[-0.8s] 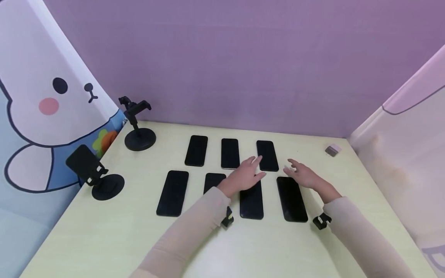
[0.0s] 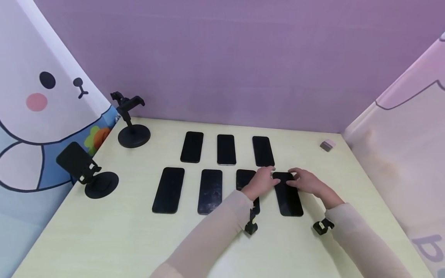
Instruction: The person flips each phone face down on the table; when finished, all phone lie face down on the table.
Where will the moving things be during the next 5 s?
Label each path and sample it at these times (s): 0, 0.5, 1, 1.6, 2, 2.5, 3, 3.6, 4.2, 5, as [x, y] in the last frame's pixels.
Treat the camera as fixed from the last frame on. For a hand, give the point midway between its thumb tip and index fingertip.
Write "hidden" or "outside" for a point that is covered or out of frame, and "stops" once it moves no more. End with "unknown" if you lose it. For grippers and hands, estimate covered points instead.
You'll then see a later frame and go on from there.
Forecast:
left hand: [276, 175] [277, 179] [277, 176] [283, 169] [280, 166] [276, 172] [276, 174] [274, 175] [273, 175] [248, 165]
right hand: [287, 178] [287, 177] [289, 171] [286, 167] [282, 172] [284, 176] [285, 177] [284, 176] [284, 176] [269, 171]

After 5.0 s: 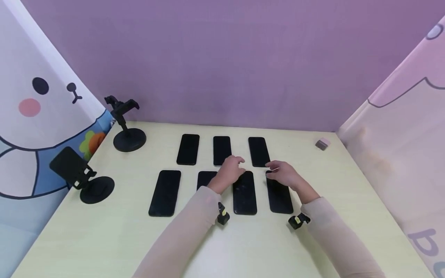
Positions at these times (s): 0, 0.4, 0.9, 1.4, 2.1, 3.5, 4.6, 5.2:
pink-purple phone: [205, 181] [205, 181] [205, 181] [205, 181] [205, 181] [205, 181] [205, 181] [202, 199]
left hand: [244, 166] [236, 172] [237, 174] [240, 173] [245, 168] [236, 171] [217, 167] [201, 175]
right hand: [265, 171] [251, 175] [247, 175] [249, 169] [250, 164] [245, 173] [232, 170] [213, 177]

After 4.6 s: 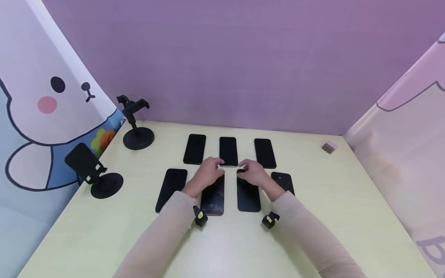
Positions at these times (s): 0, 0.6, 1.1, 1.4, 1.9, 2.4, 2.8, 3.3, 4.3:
pink-purple phone: [213, 196] [211, 193] [212, 193] [213, 192] [214, 189] [216, 187] [217, 186] [215, 188] [210, 192]
left hand: [223, 167] [207, 174] [208, 176] [208, 176] [212, 173] [217, 167] [216, 164] [211, 166] [206, 175]
right hand: [237, 171] [219, 176] [218, 177] [218, 176] [220, 168] [220, 165] [217, 166] [215, 173] [215, 176]

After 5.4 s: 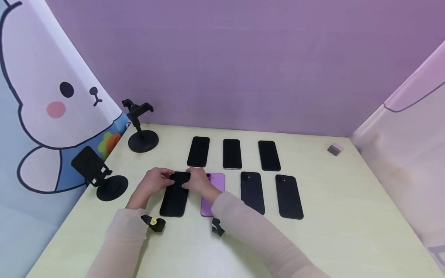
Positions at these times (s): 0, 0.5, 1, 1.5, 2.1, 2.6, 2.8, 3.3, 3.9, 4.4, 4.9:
left hand: [171, 178] [174, 175] [178, 170] [177, 165] [171, 172] [169, 175] [169, 176] [169, 176] [178, 161] [190, 157] [189, 159]
right hand: [183, 179] [184, 172] [183, 169] [179, 173] [179, 176] [179, 177] [179, 177] [180, 178] [193, 162] [199, 157] [199, 159]

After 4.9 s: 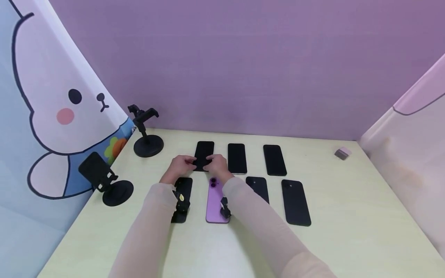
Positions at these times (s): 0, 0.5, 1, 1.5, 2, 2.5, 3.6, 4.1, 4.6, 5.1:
left hand: [194, 163] [194, 163] [194, 162] [197, 161] [202, 154] [201, 151] [193, 159] [193, 160] [192, 162] [212, 156]
right hand: [203, 163] [204, 162] [205, 159] [205, 155] [205, 152] [204, 152] [204, 161] [204, 162] [204, 162] [222, 156]

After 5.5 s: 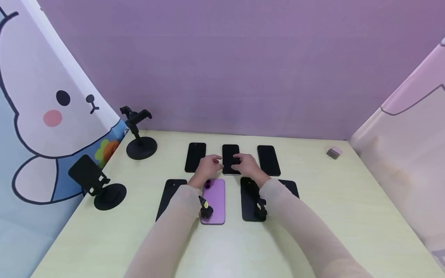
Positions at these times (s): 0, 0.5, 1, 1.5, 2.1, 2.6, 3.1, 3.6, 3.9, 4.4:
left hand: [221, 162] [225, 165] [224, 164] [224, 164] [229, 162] [232, 158] [233, 153] [228, 154] [226, 158] [224, 162]

